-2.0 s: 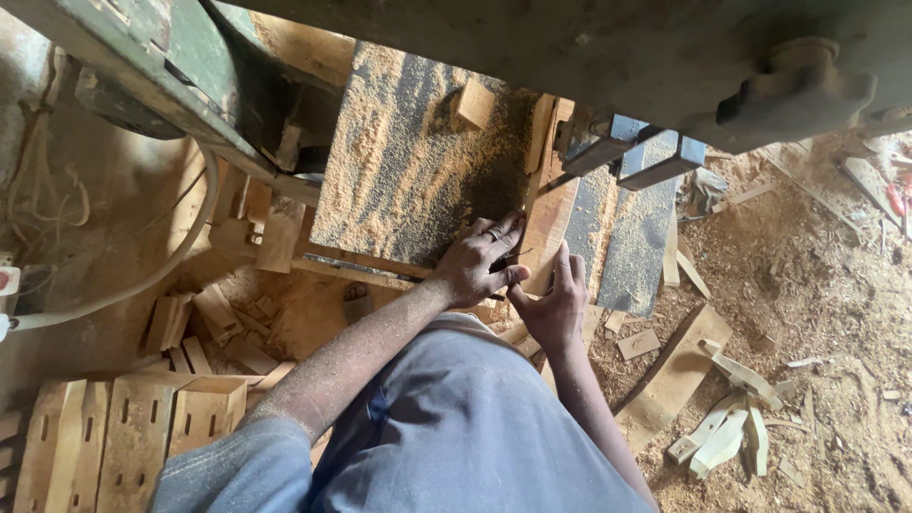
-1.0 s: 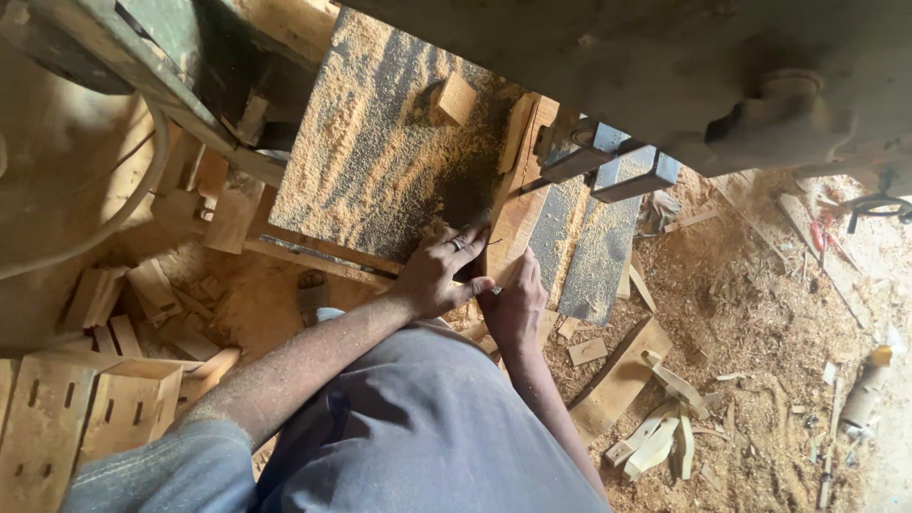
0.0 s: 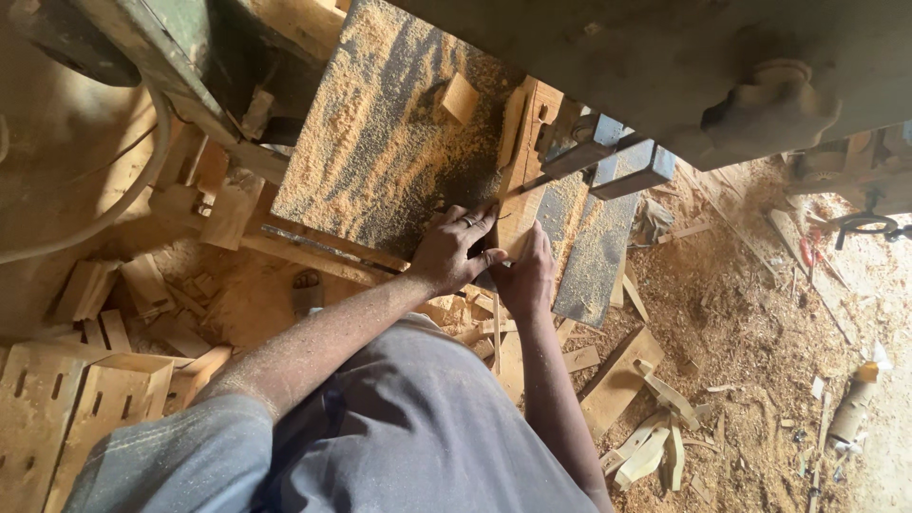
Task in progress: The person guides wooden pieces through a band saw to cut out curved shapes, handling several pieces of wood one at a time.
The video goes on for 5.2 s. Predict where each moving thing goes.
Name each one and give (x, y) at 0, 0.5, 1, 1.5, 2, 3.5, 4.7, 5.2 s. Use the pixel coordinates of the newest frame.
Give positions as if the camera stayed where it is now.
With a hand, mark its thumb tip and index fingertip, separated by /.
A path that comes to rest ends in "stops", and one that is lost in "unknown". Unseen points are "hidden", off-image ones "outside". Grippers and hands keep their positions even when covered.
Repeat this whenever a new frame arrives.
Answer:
curved wooden piece with mortise slots: (524, 171) (521, 165) (519, 161) (515, 151) (508, 129) (531, 347) (562, 431) outside
thin wooden offcut strip: (510, 127) (510, 127) (489, 111) (492, 91) hidden hidden hidden hidden
left hand: (505, 257)/(496, 205) (509, 254)/(491, 206) (491, 122)/(455, 95) (524, 126)/(477, 67) (512, 115)/(484, 67) (478, 89)/(510, 73) (578, 502)/(572, 482) outside
right hand: (495, 250)/(539, 219) (494, 248)/(536, 212) (492, 235)/(537, 203) (492, 235)/(536, 193) (490, 224)/(532, 184) (461, 461)/(483, 451) outside outside

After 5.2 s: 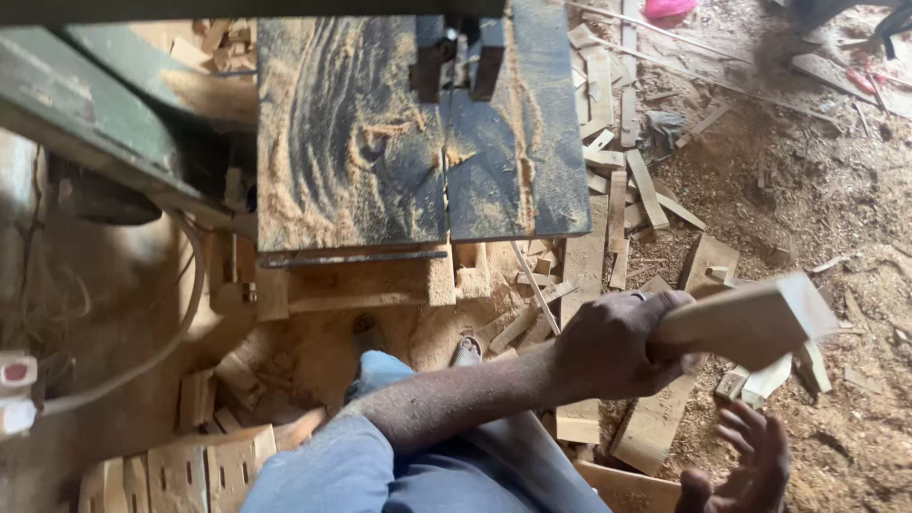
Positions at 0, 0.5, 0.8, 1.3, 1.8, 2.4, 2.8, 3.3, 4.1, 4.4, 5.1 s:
curved wooden piece with mortise slots: (698, 325) (447, 283) (433, 252) (447, 224) (458, 204) (462, 198) (462, 196) (463, 189) stops
left hand: (698, 353)/(680, 304) (512, 333)/(511, 335) (448, 297)/(452, 293) (376, 139)/(377, 124) (376, 117)/(377, 108) (381, 112)/(382, 107) (383, 109)/(384, 103) (385, 105)/(385, 100) (389, 100)/(387, 96) (391, 94)/(389, 89) (398, 87)/(401, 84)
right hand: (682, 460)/(773, 413) (525, 360)/(556, 330) (485, 337)/(505, 321) (495, 302)/(519, 276) (514, 271)/(535, 248) (519, 264)/(539, 239) (519, 261)/(538, 237) (521, 257)/(541, 233) (520, 251)/(540, 227) (519, 251)/(536, 226) (515, 266)/(530, 246)

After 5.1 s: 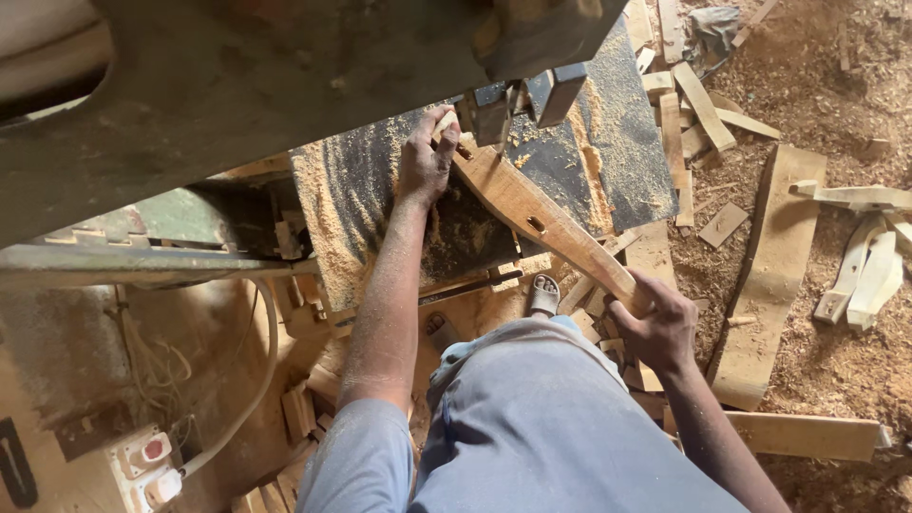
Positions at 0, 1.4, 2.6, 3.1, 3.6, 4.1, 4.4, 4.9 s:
curved wooden piece with mortise slots: (544, 222) (537, 219) (660, 254) (572, 253) (479, 270) (476, 264) (474, 262) (471, 259)
left hand: (455, 126)/(449, 109) (474, 106)/(476, 108) (647, 352)/(645, 339) (514, 334)/(506, 324) (406, 358)/(401, 340) (408, 350)/(402, 347) stops
right hand: (618, 299)/(630, 271) (587, 308)/(601, 274) (677, 372)/(719, 363) (661, 250)/(669, 239) (556, 168)/(556, 179) (538, 160)/(532, 136) (534, 156)/(529, 134) (528, 150)/(521, 131)

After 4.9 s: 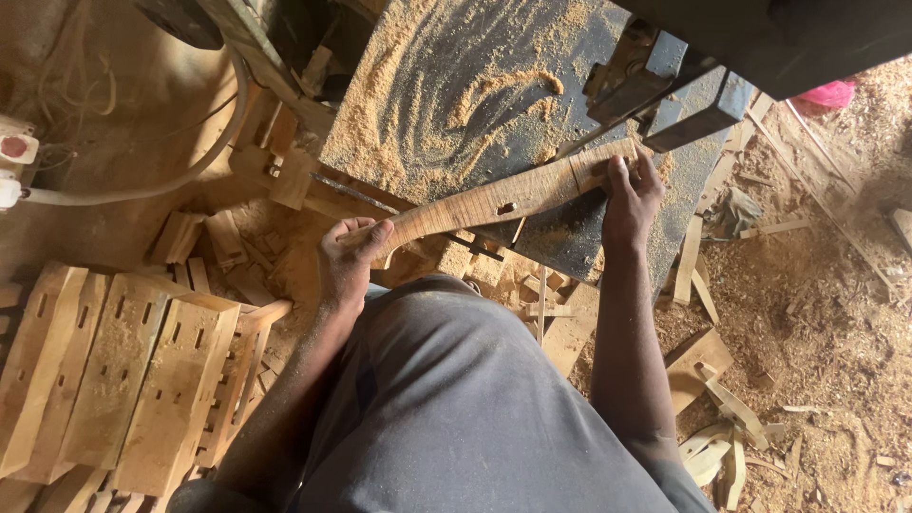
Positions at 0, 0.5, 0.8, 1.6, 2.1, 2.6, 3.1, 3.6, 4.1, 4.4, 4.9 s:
curved wooden piece with mortise slots: (497, 202) (497, 200) (500, 200) (503, 205) (514, 220) (530, 230) (535, 233) (543, 233) (539, 223) (503, 208) (506, 292)
left hand: (386, 225)/(375, 226) (387, 227)/(377, 228) (389, 228)/(379, 229) (392, 240)/(383, 240) (413, 281)/(411, 275) (450, 316)/(433, 300) (457, 328)/(437, 297) (471, 344)/(448, 297) (464, 337)/(462, 321) (372, 259)/(358, 239) (354, 213)/(364, 177)
right hand: (617, 158)/(621, 142) (617, 152)/(623, 134) (619, 154)/(625, 139) (620, 148)/(617, 143) (626, 146)/(623, 131) (631, 137)/(629, 132) (632, 138)/(631, 128) (634, 128)/(633, 122) (631, 116)/(632, 103) (633, 161)/(638, 147) (605, 375)/(639, 344)

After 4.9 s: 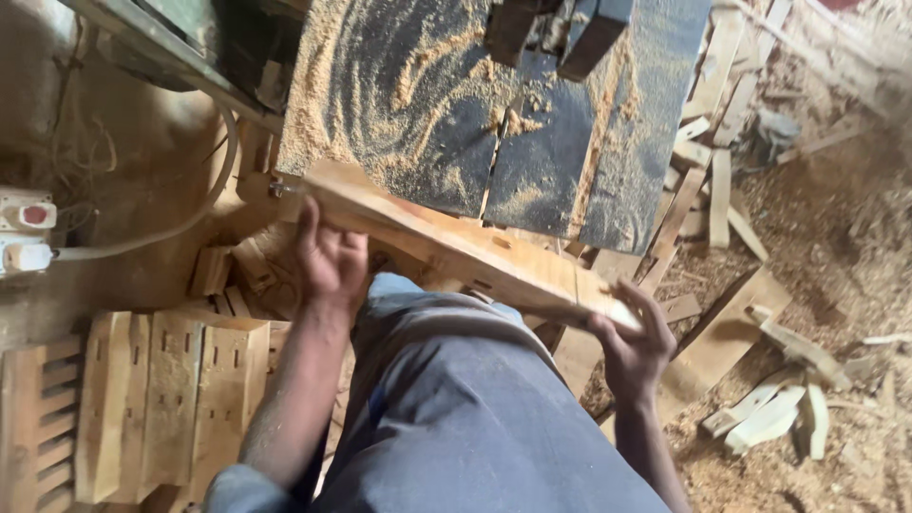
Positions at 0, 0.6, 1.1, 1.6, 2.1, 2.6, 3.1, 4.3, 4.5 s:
curved wooden piece with mortise slots: (473, 254) (526, 334) (490, 346) (499, 291) (509, 269) (509, 262) (514, 258) (515, 245) (516, 243)
left hand: (308, 205)/(320, 173) (485, 268)/(483, 276) (485, 322)/(481, 333) (485, 283)/(477, 243) (498, 265)/(483, 227) (500, 254)/(486, 217) (501, 252)/(489, 217) (501, 264)/(490, 218) (504, 261)/(492, 216)
right hand: (590, 316)/(621, 282) (539, 446)/(576, 450) (471, 446)/(488, 428) (494, 382)/(525, 351) (509, 363)/(538, 334) (511, 353)/(538, 325) (520, 350)/(547, 324) (520, 337)/(550, 312) (520, 333)/(548, 307)

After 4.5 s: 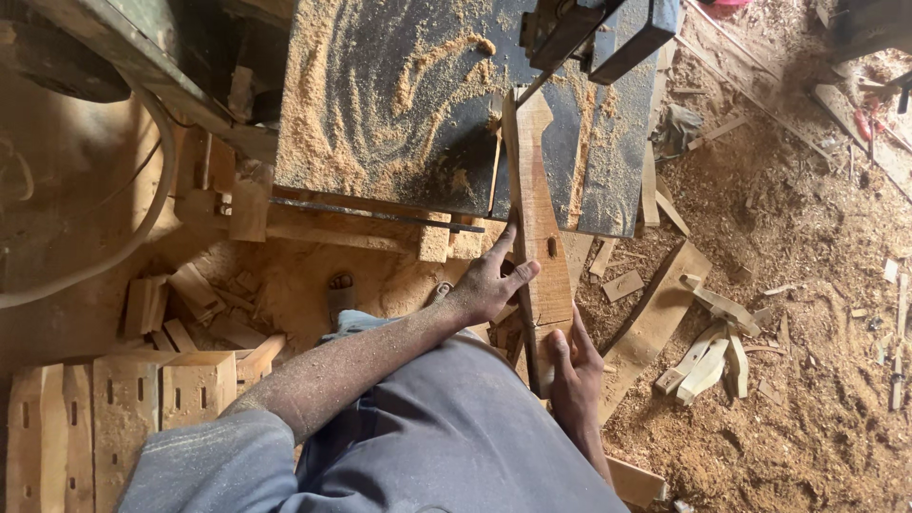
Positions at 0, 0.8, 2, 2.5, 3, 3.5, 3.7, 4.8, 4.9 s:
curved wooden piece with mortise slots: (540, 245) (541, 232) (497, 311) (495, 293) (498, 283) (502, 278) stops
left hand: (537, 266)/(509, 219) (537, 251)/(511, 205) (509, 289)/(490, 246) (499, 270)/(498, 230) (502, 258)/(503, 220) (505, 255)/(504, 216) stops
right hand: (556, 334)/(575, 304) (555, 320)/(574, 290) (490, 421)/(514, 383) (450, 381)/(490, 344) (454, 371)/(493, 335) (458, 365)/(498, 330) (459, 365)/(499, 329) (468, 364)/(504, 330) (469, 365)/(503, 332)

